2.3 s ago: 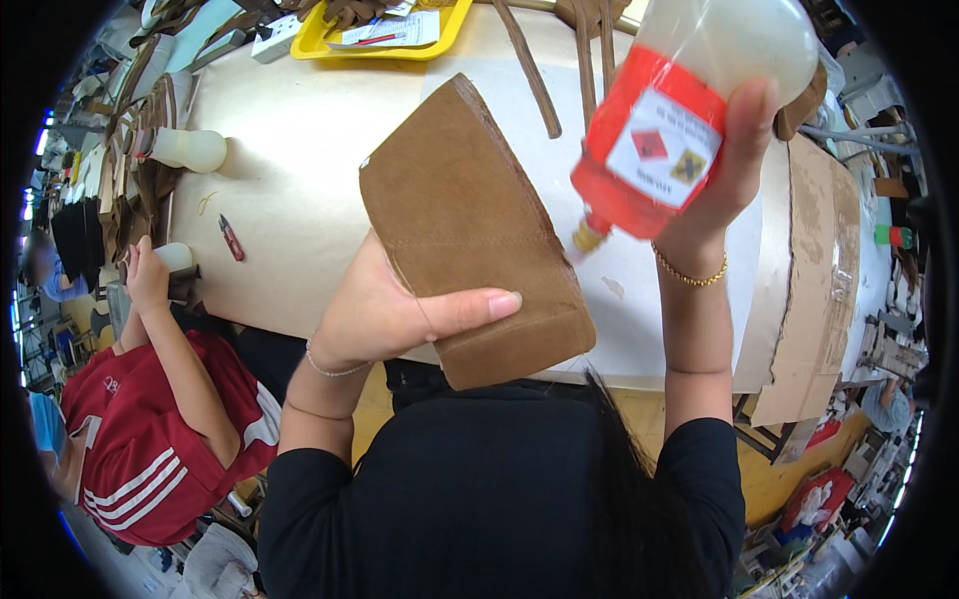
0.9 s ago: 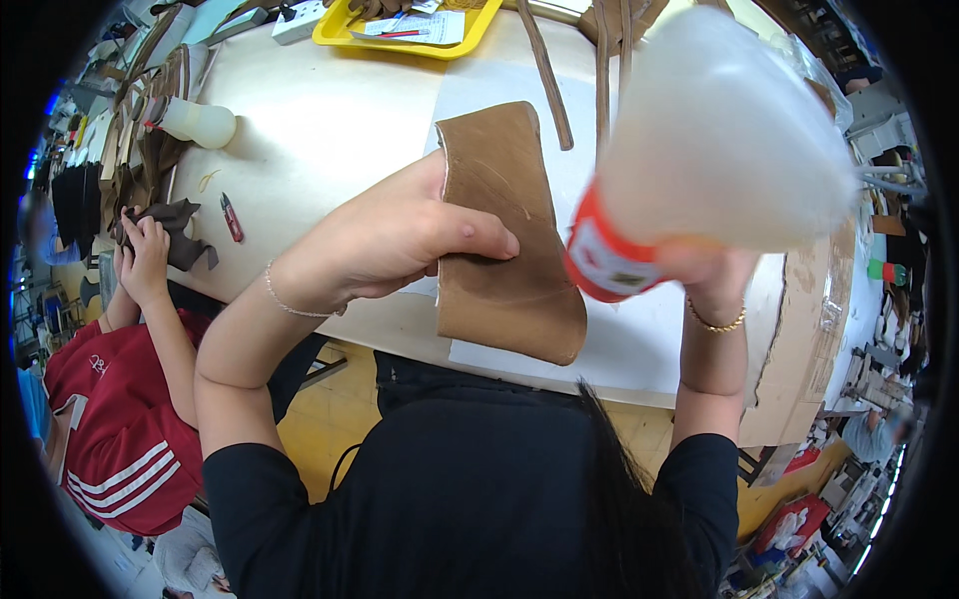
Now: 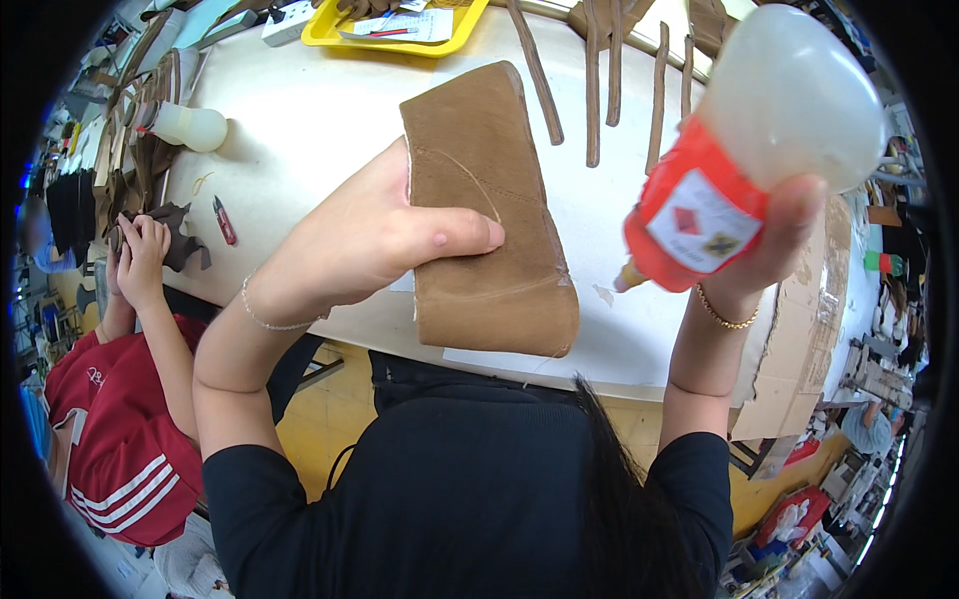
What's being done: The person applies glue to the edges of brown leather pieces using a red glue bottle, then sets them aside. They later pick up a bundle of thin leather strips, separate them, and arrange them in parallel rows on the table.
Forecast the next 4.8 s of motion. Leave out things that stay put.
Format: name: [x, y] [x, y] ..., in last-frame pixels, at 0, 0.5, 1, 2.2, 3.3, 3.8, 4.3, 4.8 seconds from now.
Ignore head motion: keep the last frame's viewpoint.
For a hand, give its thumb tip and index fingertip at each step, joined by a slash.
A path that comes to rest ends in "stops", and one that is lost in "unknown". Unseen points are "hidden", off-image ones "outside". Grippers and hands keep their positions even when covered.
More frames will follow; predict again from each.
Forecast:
glue bottle with red top and hazard label: [745, 157] [769, 147] [723, 121] [721, 197] [698, 109] [747, 124] [731, 123] [738, 140]
stitched brown leather shoe upper: [485, 213] [504, 220] [492, 203] [449, 169] [483, 189] [477, 192] [470, 193] [461, 190]
left hand: [496, 232]/[502, 170] [527, 225]/[517, 159] [455, 141]/[504, 145] [481, 213]/[481, 142] [513, 249]/[506, 163] [511, 256]/[499, 160] [510, 254]/[499, 163] [498, 244]/[489, 153]
right hand: [804, 179]/[724, 85] [848, 173]/[747, 85] [792, 123]/[688, 75] [769, 277]/[737, 122] [749, 102]/[657, 73] [831, 160]/[744, 64] [787, 156]/[753, 61] [832, 218]/[759, 74]

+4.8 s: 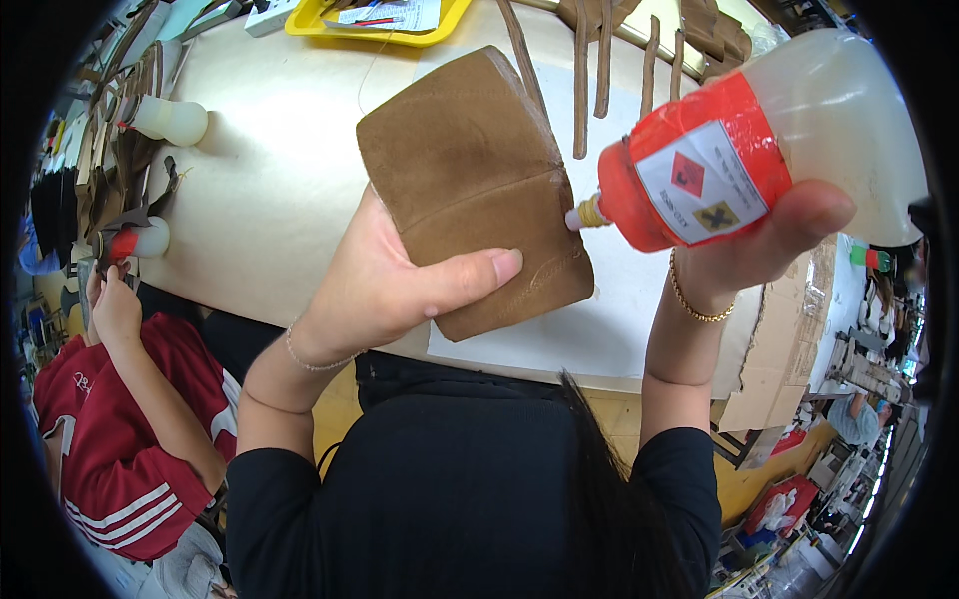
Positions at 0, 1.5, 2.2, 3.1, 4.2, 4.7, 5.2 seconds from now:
glue bottle with red top and hazard label: [757, 154] [780, 139] [747, 137] [658, 59] [680, 87] [651, 112] [660, 77]
stitched brown leather shoe upper: [475, 195] [453, 189] [448, 195] [464, 247] [475, 248] [462, 243] [462, 244]
left hand: [518, 256]/[502, 154] [433, 231]/[455, 156] [413, 180]/[450, 158] [490, 334]/[495, 212] [498, 334]/[506, 226] [491, 329]/[497, 222] [491, 330]/[496, 224]
right hand: [845, 241]/[778, 89] [831, 172]/[779, 99] [804, 158]/[739, 99] [701, 58]/[650, 7] [735, 108]/[667, 41] [699, 116]/[634, 60] [722, 84]/[652, 31]

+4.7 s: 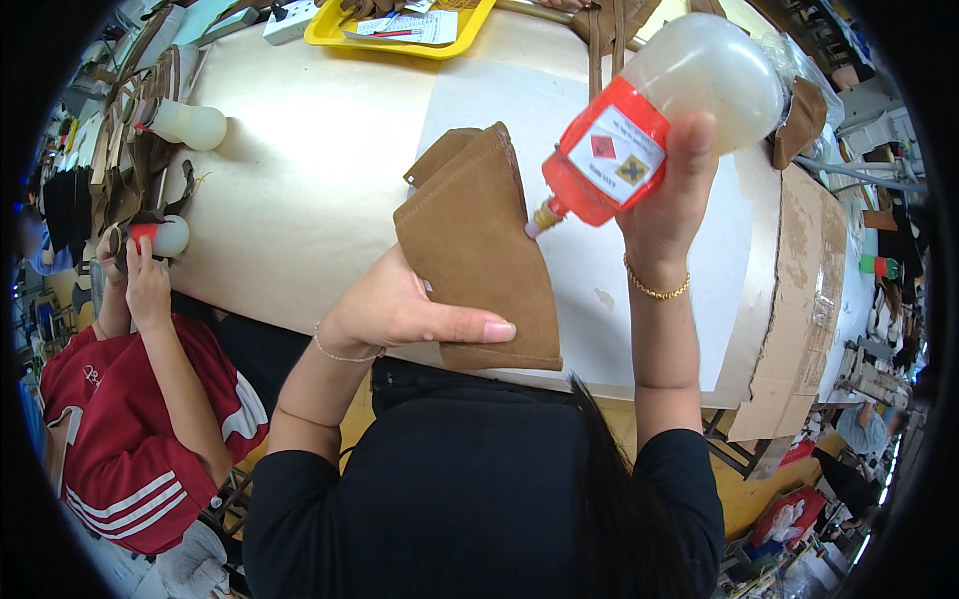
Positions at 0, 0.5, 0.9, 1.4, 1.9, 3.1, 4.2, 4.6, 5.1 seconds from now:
glue bottle with red top and hazard label: [659, 123] [667, 89] [655, 96] [675, 156] [656, 87] [687, 169] [674, 175] [662, 67] [642, 92]
left hand: [507, 332]/[513, 229] [507, 333]/[512, 231] [503, 332]/[506, 227] [500, 331]/[509, 221] [509, 334]/[514, 231] [507, 309]/[512, 233] [514, 305]/[515, 229] [529, 343]/[524, 231] [523, 342]/[513, 203]
right hand: [704, 126]/[643, 72] [725, 94]/[659, 45] [706, 94]/[645, 49] [735, 170]/[653, 107] [707, 97]/[658, 44] [748, 184]/[659, 117] [741, 179]/[641, 116] [729, 55]/[659, 12] [708, 85]/[625, 43]

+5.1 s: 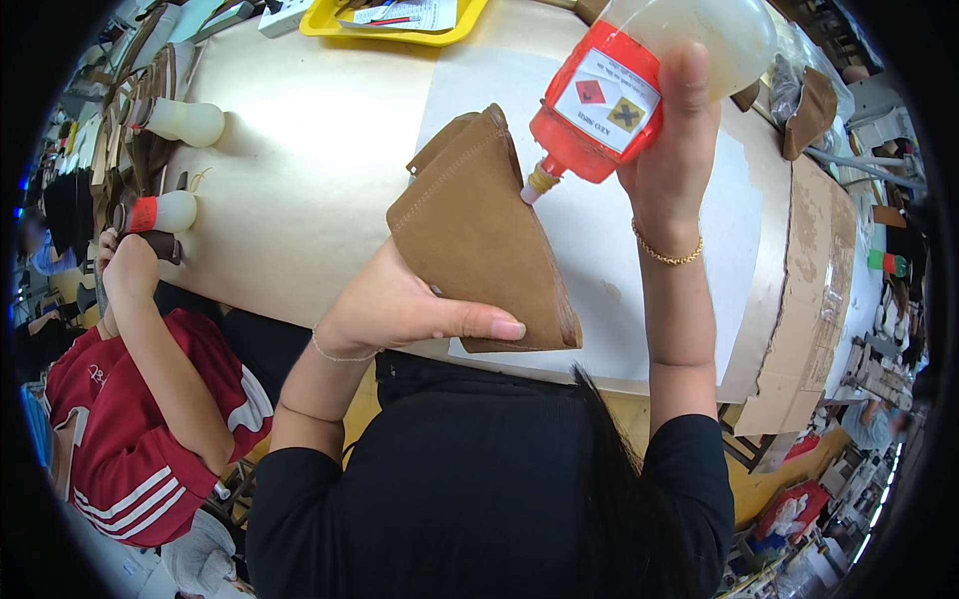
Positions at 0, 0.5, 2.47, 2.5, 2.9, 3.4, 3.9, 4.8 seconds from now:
glue bottle with red top and hazard label: [644, 72] [717, 111] [651, 148] [653, 154] [720, 163] [744, 237] [763, 258] [755, 261]
stitched brown leather shoe upper: [479, 237] [476, 234] [478, 256] [478, 257] [475, 246] [397, 179] outside hidden
left hand: [520, 338]/[510, 191] [509, 280]/[501, 191] [513, 327]/[521, 220] [513, 327]/[519, 219] [503, 322]/[504, 219] [231, 98]/[367, 35] unknown
right hand: [715, 63]/[625, 22] [796, 111]/[683, 62] [706, 137]/[620, 86] [715, 146]/[621, 91] [765, 143]/[693, 139] [777, 239]/[739, 217] [790, 264]/[758, 237] [776, 269]/[755, 243]

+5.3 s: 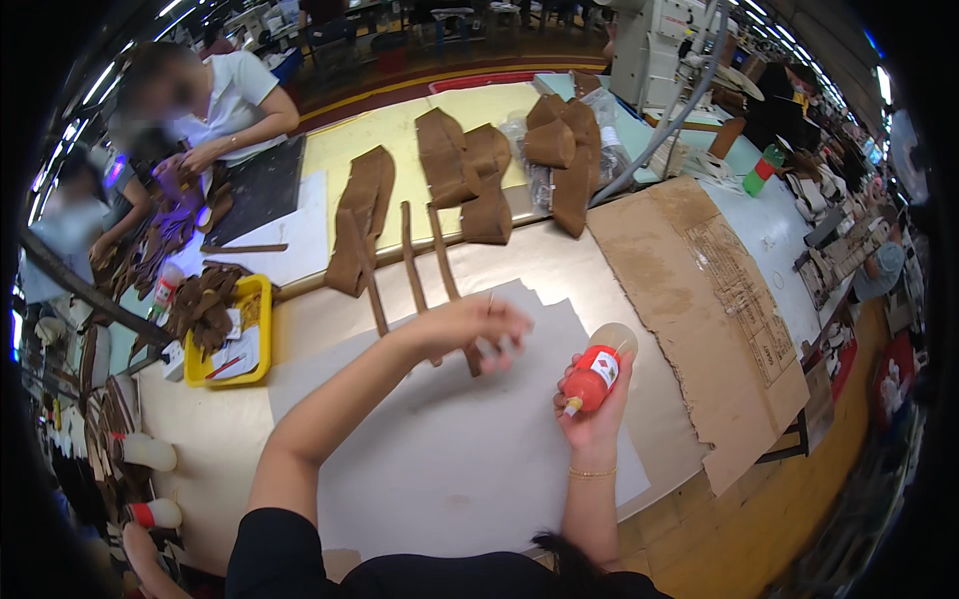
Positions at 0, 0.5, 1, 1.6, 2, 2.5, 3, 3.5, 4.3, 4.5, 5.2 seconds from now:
glue bottle with red top and hazard label: [598, 370] [500, 392] [313, 489] [302, 494] [297, 497] [332, 476] [249, 459] [338, 486] [145, 411] [161, 396] [143, 409]
left hand: [523, 331]/[525, 329] [414, 513]/[435, 499] [344, 480]/[334, 449] [377, 486]/[350, 442] [384, 477]/[352, 430] [408, 467]/[378, 422] [326, 446]/[287, 419] [389, 494]/[360, 441] [174, 392]/[161, 398] [189, 381]/[172, 387] [236, 327]/[213, 316]
right hand: [630, 355]/[586, 356] [572, 343]/[524, 349] [405, 435]/[370, 462] [378, 531]/[392, 559] [366, 586]/[382, 580] [368, 585]/[379, 578] [359, 566]/[370, 557] [380, 479]/[388, 434] [347, 484]/[343, 458] [354, 496]/[353, 479] [349, 493]/[352, 484]

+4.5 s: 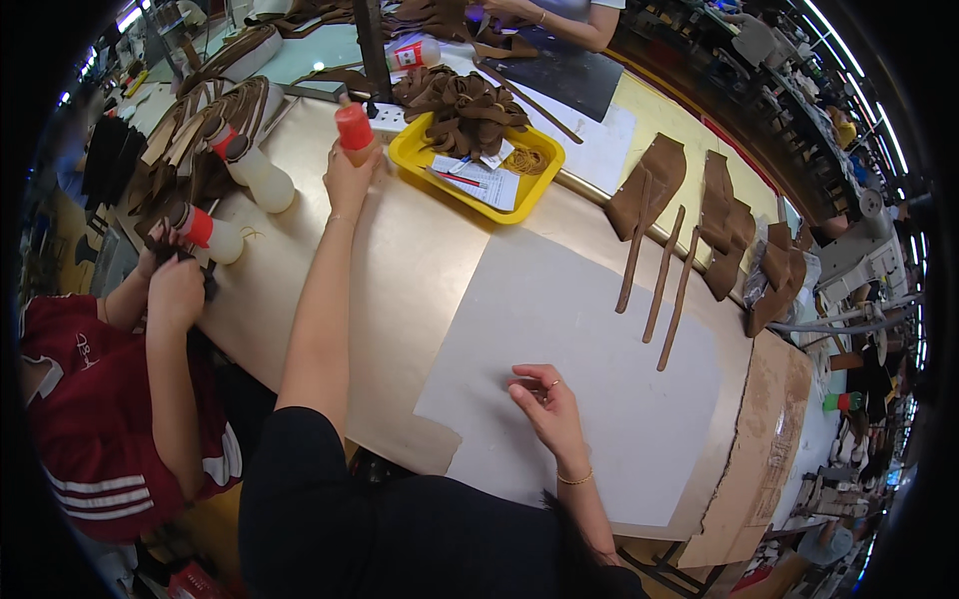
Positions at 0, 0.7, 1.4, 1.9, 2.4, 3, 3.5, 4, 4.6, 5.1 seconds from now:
glue bottle with red top and hazard label: [355, 138] [379, 140] stops
rubber-banded bundle of thin brown leather strips: [465, 99] [465, 99] [499, 90] [581, 52] [512, 382] [516, 383] [517, 378] [538, 387] [537, 400] [534, 392]
left hand: [382, 150]/[351, 138] [497, 158]/[478, 127] [487, 69]/[477, 69] outside [507, 327]/[500, 309] [495, 372]/[494, 365] [515, 364]/[507, 356] [532, 397]/[532, 389] [529, 390]/[536, 370] [542, 387]/[551, 377]
right hand: [512, 389]/[515, 372] [495, 380]/[496, 372] [498, 380]/[497, 376] [522, 365]/[517, 348] [572, 358]/[571, 343] [539, 380]/[549, 360] [530, 382]/[552, 353] [547, 384]/[553, 373] [562, 388]/[566, 380] [586, 377]/[588, 375]

